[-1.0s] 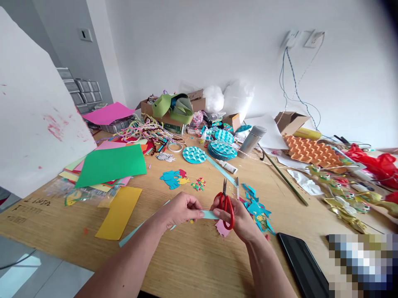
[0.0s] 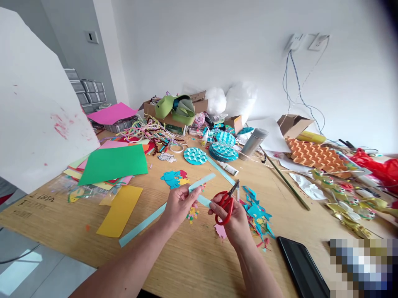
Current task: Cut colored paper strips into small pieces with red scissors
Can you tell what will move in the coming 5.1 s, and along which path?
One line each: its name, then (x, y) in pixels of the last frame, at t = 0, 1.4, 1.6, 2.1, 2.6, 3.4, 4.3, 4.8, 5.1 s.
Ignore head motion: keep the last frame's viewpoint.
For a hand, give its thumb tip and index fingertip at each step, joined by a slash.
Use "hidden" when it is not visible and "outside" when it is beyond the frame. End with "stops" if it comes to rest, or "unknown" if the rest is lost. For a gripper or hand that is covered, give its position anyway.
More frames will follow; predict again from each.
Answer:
red scissors: (226, 203) (222, 204) (219, 194) (232, 197) (224, 216) (222, 209) (223, 203) (227, 202) (224, 187)
light blue paper strip: (198, 185) (184, 187) (184, 185) (184, 184) (180, 183) (181, 184) (190, 189) (188, 190) (185, 187)
small pink paper scrap: (221, 231) (221, 231) (221, 231) (221, 231) (222, 223) (223, 180) stops
left hand: (201, 187)/(204, 189) (204, 195)/(204, 186) (204, 195)/(203, 183) (201, 193)/(201, 185) (198, 189)/(195, 180) (199, 190)/(195, 181) (207, 197)/(204, 190) (204, 197)/(202, 189) (202, 194)/(199, 187)
right hand: (211, 204)/(215, 201) (208, 200)/(211, 200) (206, 197)/(211, 196) (216, 199)/(224, 202) (227, 221)/(227, 215) (222, 205)/(220, 205) (209, 201)/(211, 200) (214, 197)/(214, 196) (227, 189)/(225, 186)

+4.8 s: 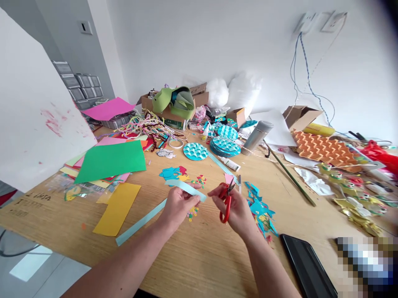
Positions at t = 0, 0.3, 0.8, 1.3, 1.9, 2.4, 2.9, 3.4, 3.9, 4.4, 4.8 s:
red scissors: (227, 200) (224, 183) (226, 195) (225, 205) (211, 219) stops
light blue paper strip: (186, 188) (182, 185) (182, 185) (196, 194) (189, 188) stops
left hand: (203, 196)/(200, 187) (200, 192)/(197, 184) (199, 191)/(197, 188) (210, 202)/(211, 202) (203, 194)/(201, 196) (203, 195)/(201, 197) stops
right hand: (213, 195)/(213, 194) (227, 186)/(225, 182) (210, 188)/(210, 193) (209, 205)/(214, 202) (202, 210)/(200, 229) (200, 210)/(200, 227) (200, 210)/(202, 228) (200, 210)/(203, 227) (199, 212)/(203, 227) (199, 213)/(201, 226) (199, 212)/(204, 227)

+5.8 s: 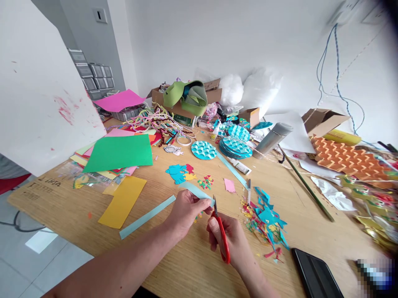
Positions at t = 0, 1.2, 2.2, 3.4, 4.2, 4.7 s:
light blue paper strip: (198, 192) (201, 192) (206, 191) (209, 189) (213, 191) (213, 193)
left hand: (212, 201)/(210, 206) (215, 205)/(213, 207) (213, 205)/(211, 208) (214, 202)/(209, 194) stops

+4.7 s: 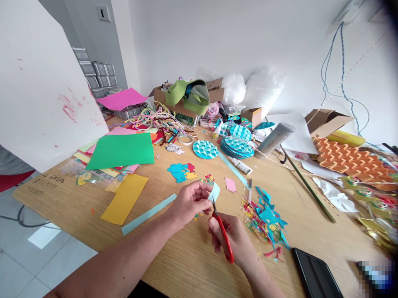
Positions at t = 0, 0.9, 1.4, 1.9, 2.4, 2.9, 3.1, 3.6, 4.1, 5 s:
light blue paper strip: (215, 191) (217, 196) (218, 196) (218, 198) (221, 201) (222, 206) (224, 204) (223, 204) (225, 206) (221, 204)

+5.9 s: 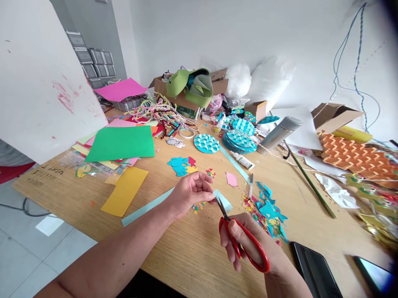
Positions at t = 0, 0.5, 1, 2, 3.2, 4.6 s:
red scissors: (236, 232) (233, 230) (231, 227) (230, 225) stops
right hand: (226, 220)/(224, 248) (223, 219)/(222, 243) (214, 225)/(225, 240) (213, 225)/(225, 240) (212, 225)/(225, 240) (211, 221)/(220, 237)

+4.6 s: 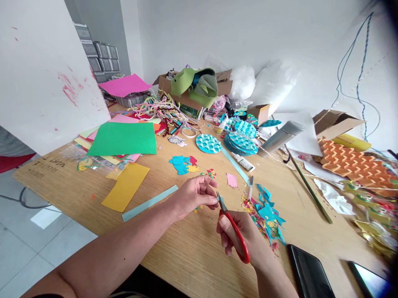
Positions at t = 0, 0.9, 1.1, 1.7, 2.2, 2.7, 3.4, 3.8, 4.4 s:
red scissors: (229, 223) (229, 224) (229, 224) (229, 224) (232, 227) (245, 221) (262, 222) (276, 232) (277, 221)
light blue paper strip: (223, 204) (224, 207) (225, 208) (224, 207) (217, 204) (217, 201) (232, 201) (241, 202) (229, 211)
left hand: (223, 201)/(218, 187) (220, 200)/(217, 187) (220, 201)/(217, 188) (218, 200)/(217, 188) (220, 202)/(218, 187) (219, 197)/(214, 183) (206, 198)/(207, 191) (197, 196)/(202, 196) (228, 215)/(227, 216)
right hand: (212, 219)/(220, 236) (212, 222)/(224, 238) (212, 222)/(223, 237) (211, 223)/(224, 240) (212, 225)/(227, 240) (220, 215)/(231, 226) (237, 205)/(244, 203) (244, 209)/(258, 210) (246, 205)/(250, 202)

